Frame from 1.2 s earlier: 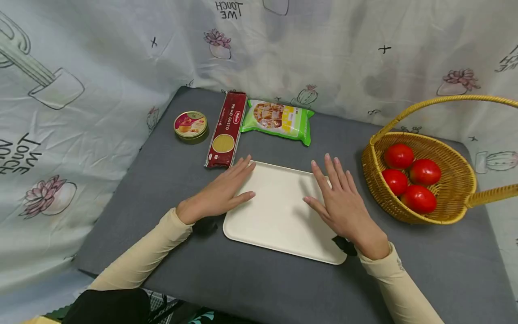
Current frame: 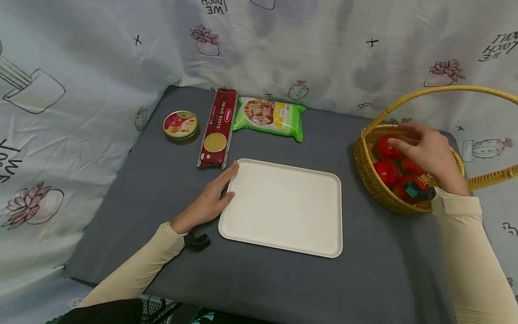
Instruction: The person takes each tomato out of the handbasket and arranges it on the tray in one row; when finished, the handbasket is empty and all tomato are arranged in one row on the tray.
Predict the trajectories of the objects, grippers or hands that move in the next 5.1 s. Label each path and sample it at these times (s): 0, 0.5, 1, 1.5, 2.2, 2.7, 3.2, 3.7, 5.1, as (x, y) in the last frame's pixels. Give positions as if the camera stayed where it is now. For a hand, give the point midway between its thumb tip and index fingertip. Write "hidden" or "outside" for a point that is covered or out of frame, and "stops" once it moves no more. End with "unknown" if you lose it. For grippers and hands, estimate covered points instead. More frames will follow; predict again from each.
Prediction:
red tomato: (388, 148) (388, 148) (388, 146) (390, 144) (287, 173) (249, 189) stops
right hand: (393, 133) (388, 141) (388, 141) (386, 141) (282, 174) (244, 190) (237, 191) (238, 188) (424, 139)

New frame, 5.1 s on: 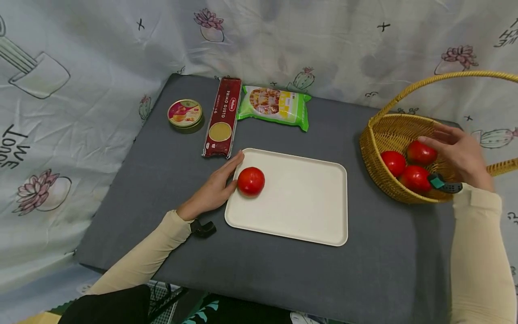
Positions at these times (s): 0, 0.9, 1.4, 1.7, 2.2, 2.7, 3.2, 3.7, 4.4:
red tomato: (422, 151) (424, 150) (421, 134) (389, 133) (315, 165) (285, 181) (279, 182) stops
right hand: (432, 129) (426, 142) (418, 124) (382, 127) (307, 162) (275, 180) (270, 181) (271, 180) (348, 141)

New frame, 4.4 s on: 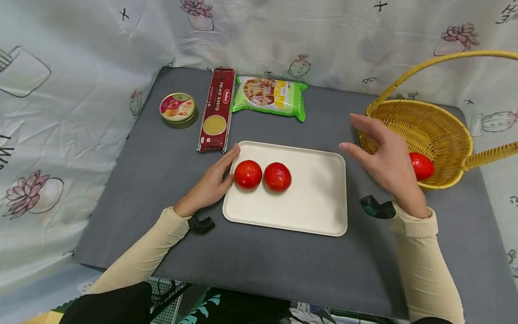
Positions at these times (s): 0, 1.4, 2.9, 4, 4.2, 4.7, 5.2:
red tomato: hidden (393, 149) (332, 166) (305, 178) stops
right hand: (345, 132) (389, 143) (329, 162) (299, 175) (299, 176) (304, 172) (360, 142)

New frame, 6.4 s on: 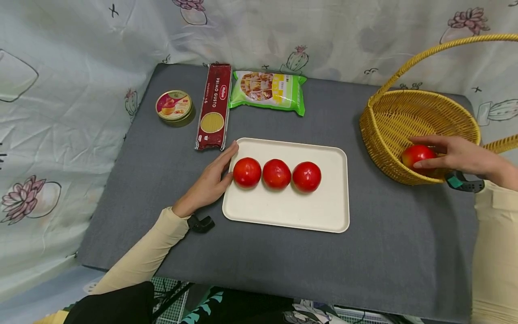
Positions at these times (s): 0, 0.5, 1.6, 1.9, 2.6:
red tomato: (419, 158) (419, 157) (383, 156) (352, 173) (340, 178)
right hand: (413, 151) (413, 150) (374, 152) (342, 170) (328, 174)

